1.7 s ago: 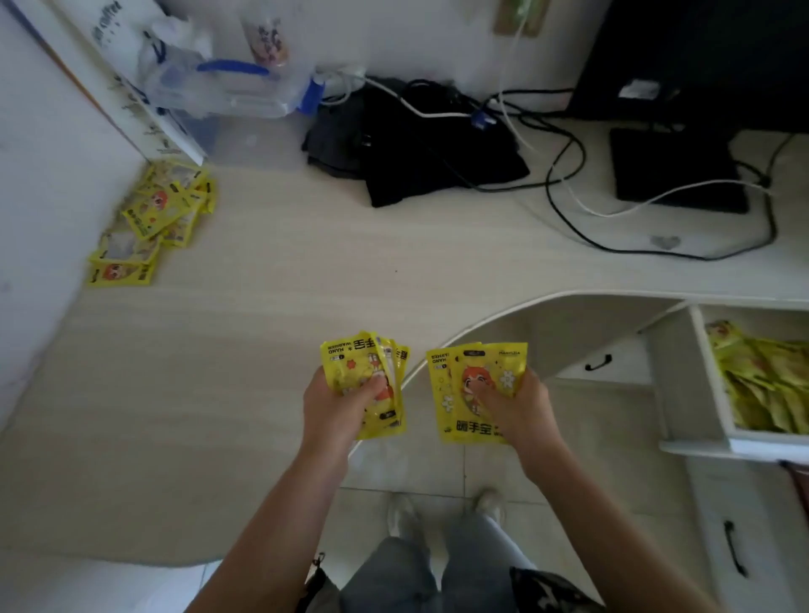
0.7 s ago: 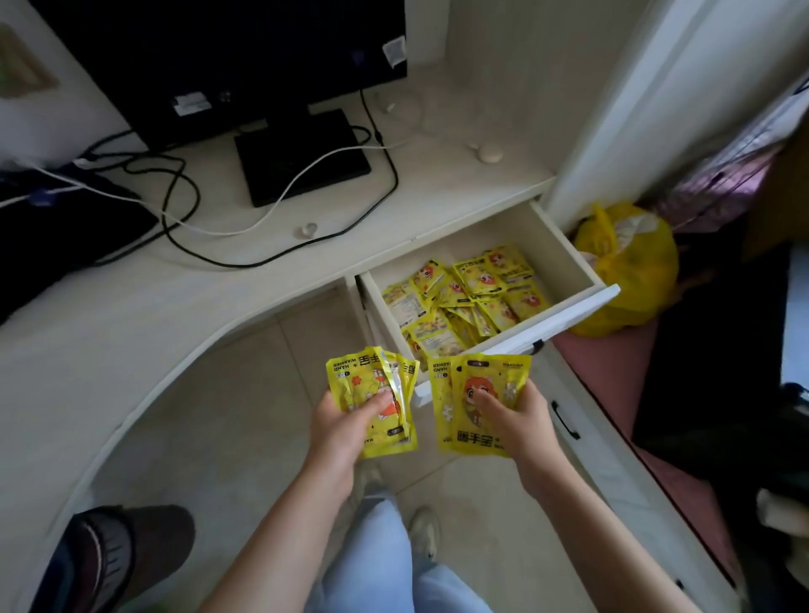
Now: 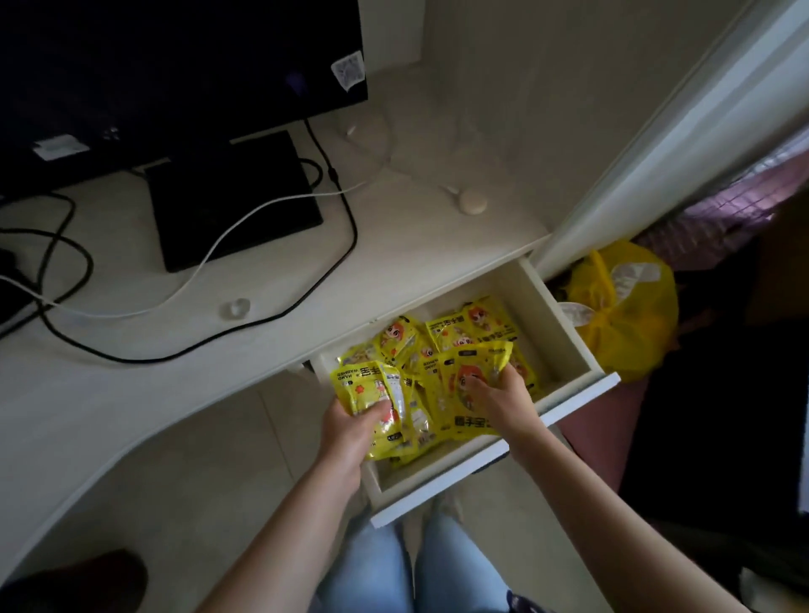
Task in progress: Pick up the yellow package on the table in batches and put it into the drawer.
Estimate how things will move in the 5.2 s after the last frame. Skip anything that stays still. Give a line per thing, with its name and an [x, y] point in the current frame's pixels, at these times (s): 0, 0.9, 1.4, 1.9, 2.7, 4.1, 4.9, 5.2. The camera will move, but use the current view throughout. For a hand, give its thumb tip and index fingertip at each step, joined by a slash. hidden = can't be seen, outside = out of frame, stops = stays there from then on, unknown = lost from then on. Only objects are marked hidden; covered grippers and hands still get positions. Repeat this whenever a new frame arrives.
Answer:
bunch of yellow packets: [375, 402] [386, 377] [386, 372] [386, 372] [386, 372] hidden hidden hidden
bunch of yellow packets: [470, 386] [429, 355] [427, 343] [427, 343] [427, 343] hidden hidden hidden
left hand: [390, 400]/[368, 394] [399, 378]/[370, 376] [391, 399]/[367, 373] [387, 451]/[366, 430] outside outside outside outside
right hand: [466, 378]/[471, 367] [426, 346]/[438, 342] [474, 343]/[466, 321] [441, 392]/[425, 367] outside outside outside outside

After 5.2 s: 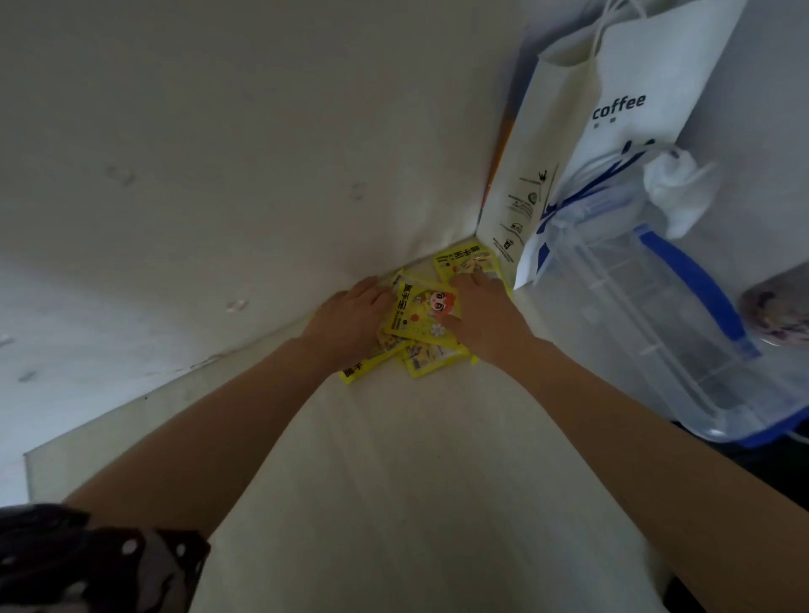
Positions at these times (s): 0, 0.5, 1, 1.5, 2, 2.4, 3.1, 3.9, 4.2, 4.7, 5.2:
bunch of yellow packets: [369, 348] [366, 353] [351, 354] [361, 356] [357, 365] [347, 390] [361, 405] [419, 356] [418, 358] [414, 370] [415, 369]
bunch of yellow packets: [427, 312] [424, 316] [444, 320] [417, 302] [407, 319] [410, 359] [487, 394] [466, 431] [466, 428] [487, 431] [499, 418]
left hand: [383, 330]/[391, 293] [369, 343]/[384, 300] [337, 358]/[342, 342] [356, 341]/[367, 319] [354, 349]/[359, 327] [344, 379]/[346, 352] [362, 398]/[362, 376] [417, 350]/[405, 346] [417, 353]/[403, 346] [413, 366]/[399, 360] [414, 365]/[402, 358]
right hand: [438, 311]/[455, 287] [444, 326]/[450, 293] [465, 309]/[469, 315] [427, 300]/[438, 295] [424, 312]/[421, 289] [425, 357]/[414, 320] [492, 390]/[509, 386] [471, 425]/[462, 395] [477, 419]/[479, 406] [501, 430]/[509, 422] [513, 415]/[521, 409]

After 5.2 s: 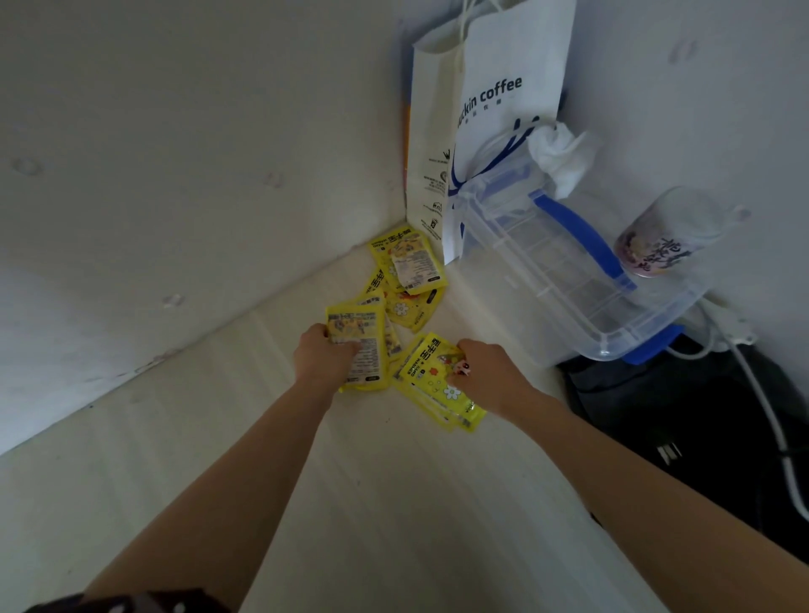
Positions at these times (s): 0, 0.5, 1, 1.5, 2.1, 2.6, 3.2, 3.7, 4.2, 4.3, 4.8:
bunch of yellow packets: [356, 344] [353, 354] [383, 479] outside outside outside outside outside outside stops
bunch of yellow packets: [439, 379] [465, 398] outside outside outside outside outside outside outside outside hidden
left hand: [355, 339]/[344, 335] [351, 370]/[343, 361] outside/[409, 604] outside outside outside outside outside outside outside outside
right hand: [449, 373]/[456, 368] [470, 393]/[486, 385] outside/[586, 583] outside outside unknown

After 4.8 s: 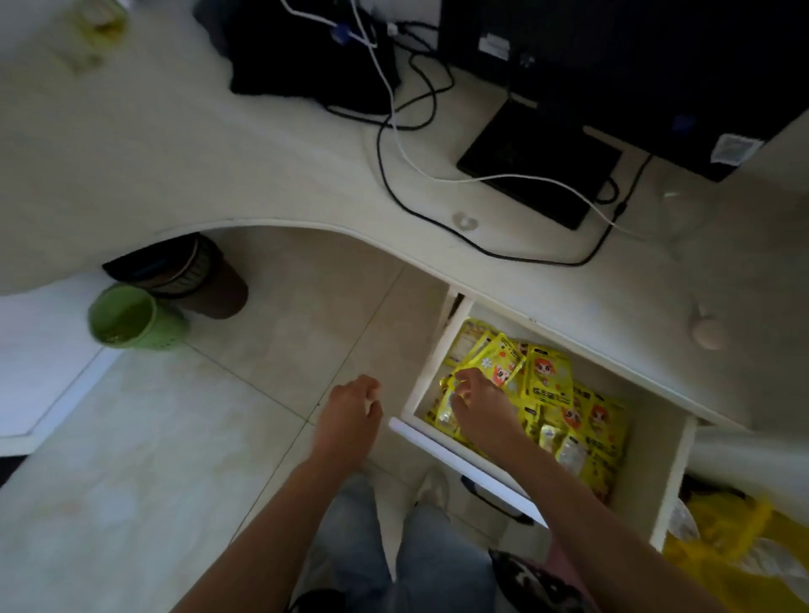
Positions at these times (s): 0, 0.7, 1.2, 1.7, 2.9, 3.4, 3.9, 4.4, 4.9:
bunch of yellow packets: [78, 56] [78, 56] [78, 56] [78, 56] [80, 50] [53, 75] [77, 44] [83, 45] [92, 41]
bunch of yellow packets: [101, 18] [101, 18] [101, 18] [101, 18] [94, 3] [107, 35] [109, 17] [104, 24] [123, 26]
left hand: [374, 397]/[376, 382] [121, 321]/[125, 306] [49, 199]/[50, 190] [27, 97]/[32, 94] [93, 48]/[57, 49] [65, 70]/[33, 70] [83, 37]/[81, 54] [92, 47]/[84, 50] [97, 42]/[91, 47]
right hand: [455, 394]/[454, 377] [230, 293]/[236, 285] [143, 160]/[148, 152] [104, 60]/[110, 57] [108, 19]/outside [103, 43]/[130, 39] [99, 11]/[126, 18] [91, 24]/[114, 25] [117, 24]/[135, 21]

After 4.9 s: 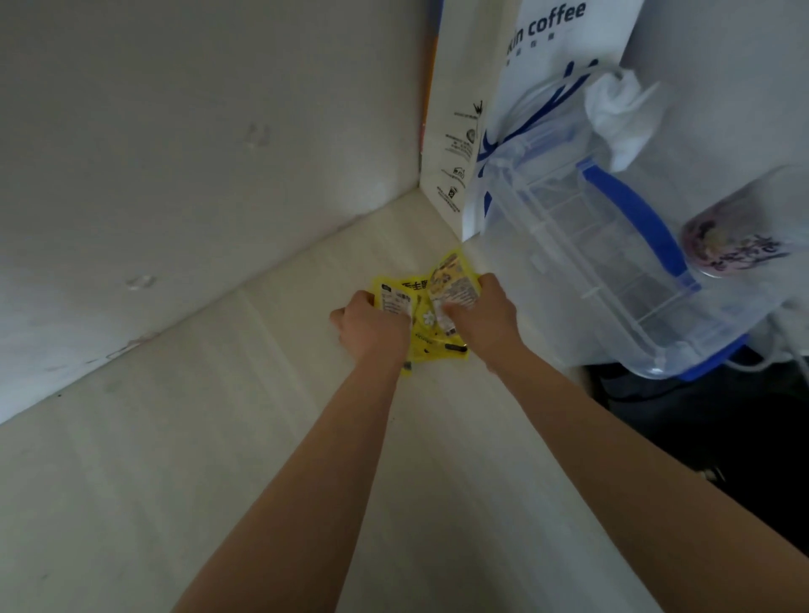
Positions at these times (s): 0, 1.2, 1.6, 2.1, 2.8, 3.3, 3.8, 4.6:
bunch of yellow packets: [397, 316] [357, 464] outside outside outside outside outside outside
bunch of yellow packets: [450, 301] [483, 442] outside outside outside hidden outside outside
left hand: [401, 315]/[384, 306] [366, 445]/[355, 422] outside outside outside outside outside outside
right hand: [443, 297]/[466, 288] [485, 425]/[501, 413] outside outside outside outside outside outside

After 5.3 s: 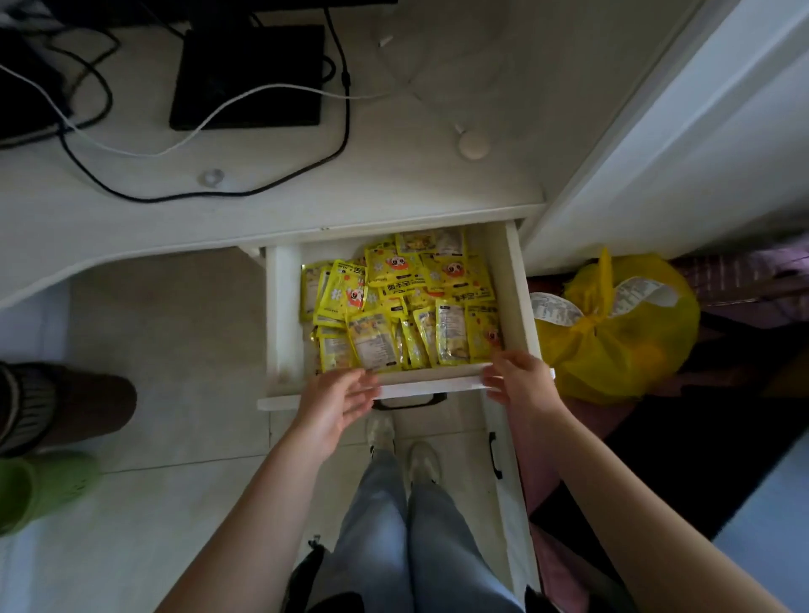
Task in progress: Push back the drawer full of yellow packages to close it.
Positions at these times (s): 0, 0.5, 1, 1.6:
white drawer with black handle: [398, 313] [398, 313] [395, 279] [390, 247]
left hand: [360, 373]/[365, 373] [327, 393]/[334, 394] [325, 332]/[333, 336] [330, 265]/[333, 262]
right hand: [496, 361]/[489, 361] [509, 377]/[516, 371] [503, 313]/[510, 313] [484, 246]/[483, 247]

